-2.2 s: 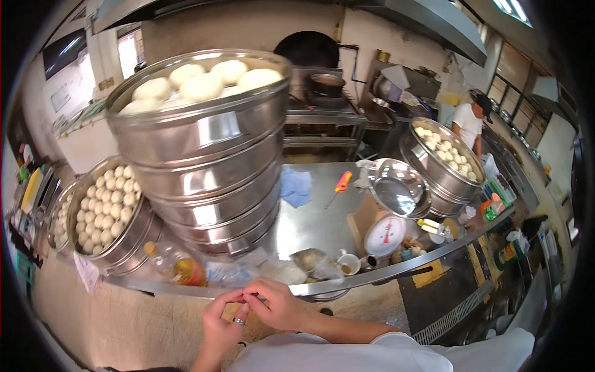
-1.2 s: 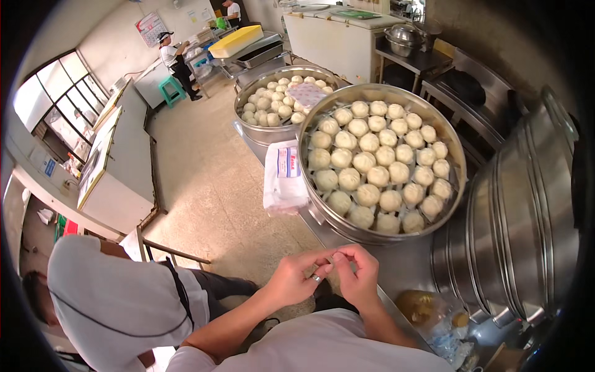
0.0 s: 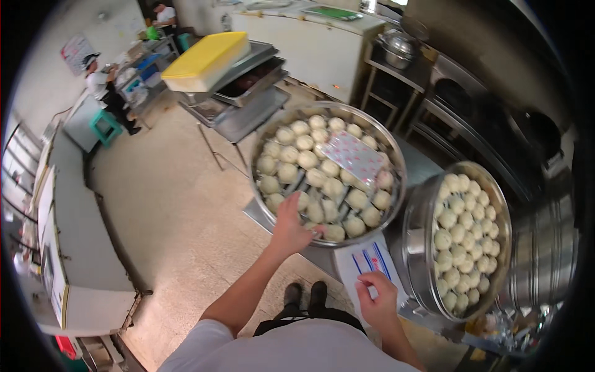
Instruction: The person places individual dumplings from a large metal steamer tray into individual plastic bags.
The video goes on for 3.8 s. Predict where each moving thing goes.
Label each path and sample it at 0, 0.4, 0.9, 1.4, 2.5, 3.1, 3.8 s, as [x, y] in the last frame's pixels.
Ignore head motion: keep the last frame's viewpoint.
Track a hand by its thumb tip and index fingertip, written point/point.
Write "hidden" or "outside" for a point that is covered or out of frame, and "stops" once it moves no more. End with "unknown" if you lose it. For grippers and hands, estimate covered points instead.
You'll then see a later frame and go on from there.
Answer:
pink-patterned pack of plastic bags: [353, 155] [353, 155] [353, 155] [353, 155] [351, 159] [351, 161] [335, 158]
left hand: [321, 222]/[301, 192] [318, 199]/[318, 194] [327, 209]/[330, 204] [315, 223]/[322, 207] [327, 150]/[323, 144] [334, 152]/[331, 144] [328, 151]/[332, 142]
right hand: [360, 282]/[362, 277] [355, 255]/[357, 250] [312, 216]/[322, 206] [353, 184]/[352, 184] [376, 176]/[373, 182] [366, 178]/[366, 181] [366, 186]/[368, 183]

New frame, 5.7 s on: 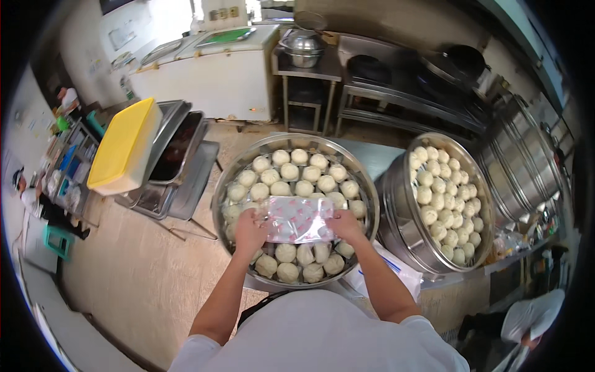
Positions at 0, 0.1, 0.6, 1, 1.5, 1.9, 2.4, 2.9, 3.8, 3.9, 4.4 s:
clear plastic bag with dumplings: [313, 252] [313, 252] [313, 252] [313, 252] [303, 257] [307, 262] [308, 254] [306, 251] [316, 250] [314, 250] [310, 249]
left hand: [265, 220]/[259, 212] [272, 224]/[265, 205] [311, 235]/[310, 225] [318, 245]/[312, 215] [309, 282]/[308, 238] [307, 292]/[317, 238] [308, 280]/[315, 235] [296, 250]/[313, 241] [325, 262]/[324, 227] [326, 270]/[324, 225] [320, 265]/[323, 231]
right hand: [326, 218]/[331, 220] [326, 218]/[331, 216] [365, 231]/[371, 221] [351, 241]/[354, 233] [321, 247]/[321, 240] [320, 247]/[320, 242] [326, 241]/[325, 238] [325, 244]/[324, 239] [311, 262]/[312, 239] [313, 258]/[314, 237] [314, 248]/[316, 234]

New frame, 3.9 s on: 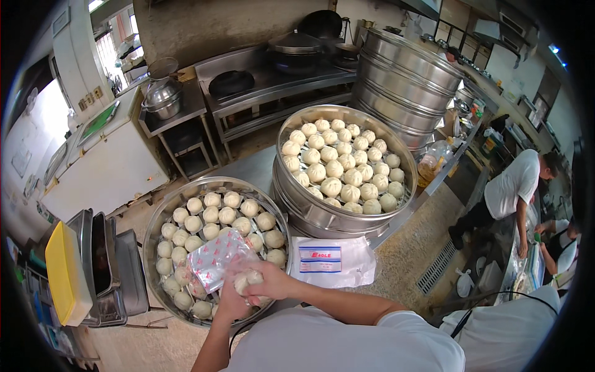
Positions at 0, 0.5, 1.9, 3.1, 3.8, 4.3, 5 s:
clear plastic bag with dumplings: [246, 280] [243, 281] [187, 274] [166, 263] [162, 268] stops
clear plastic bag: hidden hidden hidden [259, 227] [222, 263] [223, 269] [228, 275]
left hand: [265, 292]/[239, 255] [260, 290]/[242, 260] [201, 274]/[187, 268] [178, 263]/[157, 260] [208, 273]/[208, 271] [206, 283]/[206, 283] [208, 284]/[204, 282]
right hand: [247, 288]/[238, 270] [242, 280]/[236, 267] [250, 240]/[251, 239] [261, 212]/[260, 212] [252, 270]/[241, 255] [249, 260]/[250, 266] [254, 257]/[261, 269]

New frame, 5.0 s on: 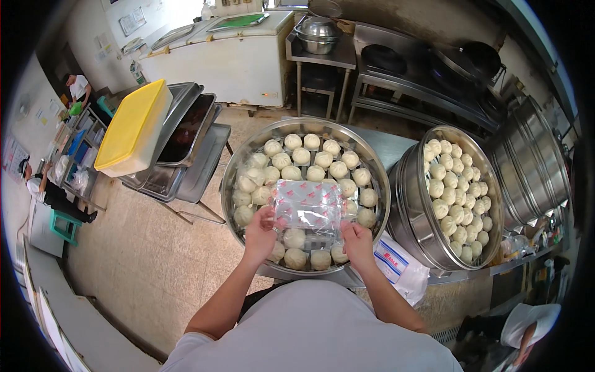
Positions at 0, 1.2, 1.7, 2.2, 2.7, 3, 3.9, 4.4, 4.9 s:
pink-patterned pack of plastic bags: [308, 205] [308, 205] [320, 187] [332, 156] stops
clear plastic bag: [309, 221] [299, 221] [295, 231] [289, 235] [256, 209] [272, 213] [303, 198] [322, 242] [324, 228]
white dumpling: hidden hidden [320, 210] [320, 210] [313, 217] [291, 235] [309, 249] [321, 258] [323, 244]
white dumpling: hidden hidden [346, 209] [346, 209] [346, 209] [348, 209] [315, 224] [324, 246] [328, 233]
left hand: [284, 218]/[280, 213] [273, 231]/[281, 219] [274, 232]/[273, 223] [266, 225]/[270, 221] [271, 216]/[287, 216] [278, 218]/[293, 215] [294, 204]/[300, 199] [310, 226]/[308, 224] [319, 232]/[319, 229]
right hand: [343, 221]/[340, 236] [323, 193]/[322, 177] [336, 173]/[333, 167] [327, 168]/[329, 165] [307, 225]/[316, 213] [341, 204]/[349, 197] [311, 221]/[317, 205] [321, 239]/[319, 223] [337, 220]/[329, 213]

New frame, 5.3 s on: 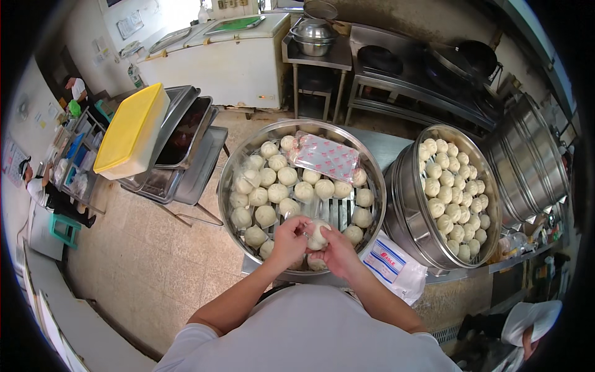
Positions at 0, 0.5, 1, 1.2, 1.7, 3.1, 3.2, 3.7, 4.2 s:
clear plastic bag: [315, 229] [321, 226] [320, 229] [324, 247] [324, 247] [328, 237] [330, 235] [335, 239] [359, 246]
white dumpling: [315, 244] hidden hidden hidden [325, 243] [327, 228] [328, 226] [335, 233] [361, 241]
white dumpling: [319, 232] [323, 223] [321, 222] [321, 232] [320, 258] [323, 244] [324, 242] [332, 247] [354, 254]
left hand: [312, 229]/[311, 223] [324, 242]/[326, 238] [323, 226]/[324, 225] [328, 231]/[330, 233] [321, 214]/[339, 226] [316, 207]/[336, 219] [317, 209]/[334, 219] [326, 217]/[339, 219] [359, 218]/[372, 228]
right hand: [326, 225]/[313, 223] [332, 225]/[323, 227] [326, 236]/[329, 228] [332, 239]/[337, 229] [340, 240]/[342, 226] [338, 237]/[338, 221] [339, 236]/[342, 219] [345, 241]/[347, 224] [372, 252]/[376, 237]

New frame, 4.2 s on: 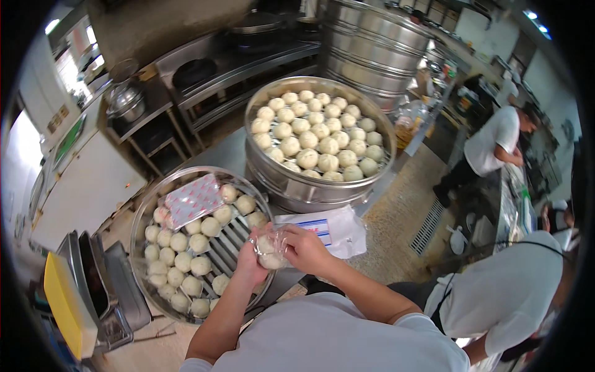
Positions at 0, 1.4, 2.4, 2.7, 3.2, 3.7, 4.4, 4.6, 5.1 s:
clear plastic bag: [271, 248] [285, 243] [255, 273] [263, 257] [237, 260] [218, 275] [156, 268] [169, 268] [184, 271]
white dumpling: [266, 245] [281, 247] [269, 277] [266, 275] [240, 282] [223, 286] [172, 278] [181, 280] [194, 287]
white dumpling: [271, 259] [292, 252] [261, 287] [276, 265] [252, 279] [226, 272] [166, 267] [179, 265] [196, 273]
left hand: [253, 227]/[270, 224] [278, 245]/[294, 228] [267, 270]/[265, 255] [253, 260]/[276, 236] [245, 252]/[246, 245] [212, 267]/[210, 267] [152, 263]/[153, 264] [162, 264]/[166, 265] [177, 272]/[177, 267]
right hand: [281, 246]/[272, 233] [306, 256]/[302, 236] [259, 259]/[260, 257] [299, 232]/[294, 236] [253, 258]/[267, 256] [239, 256]/[248, 255] [244, 225]/[245, 218] [246, 206]/[245, 195] [253, 224]/[252, 215]

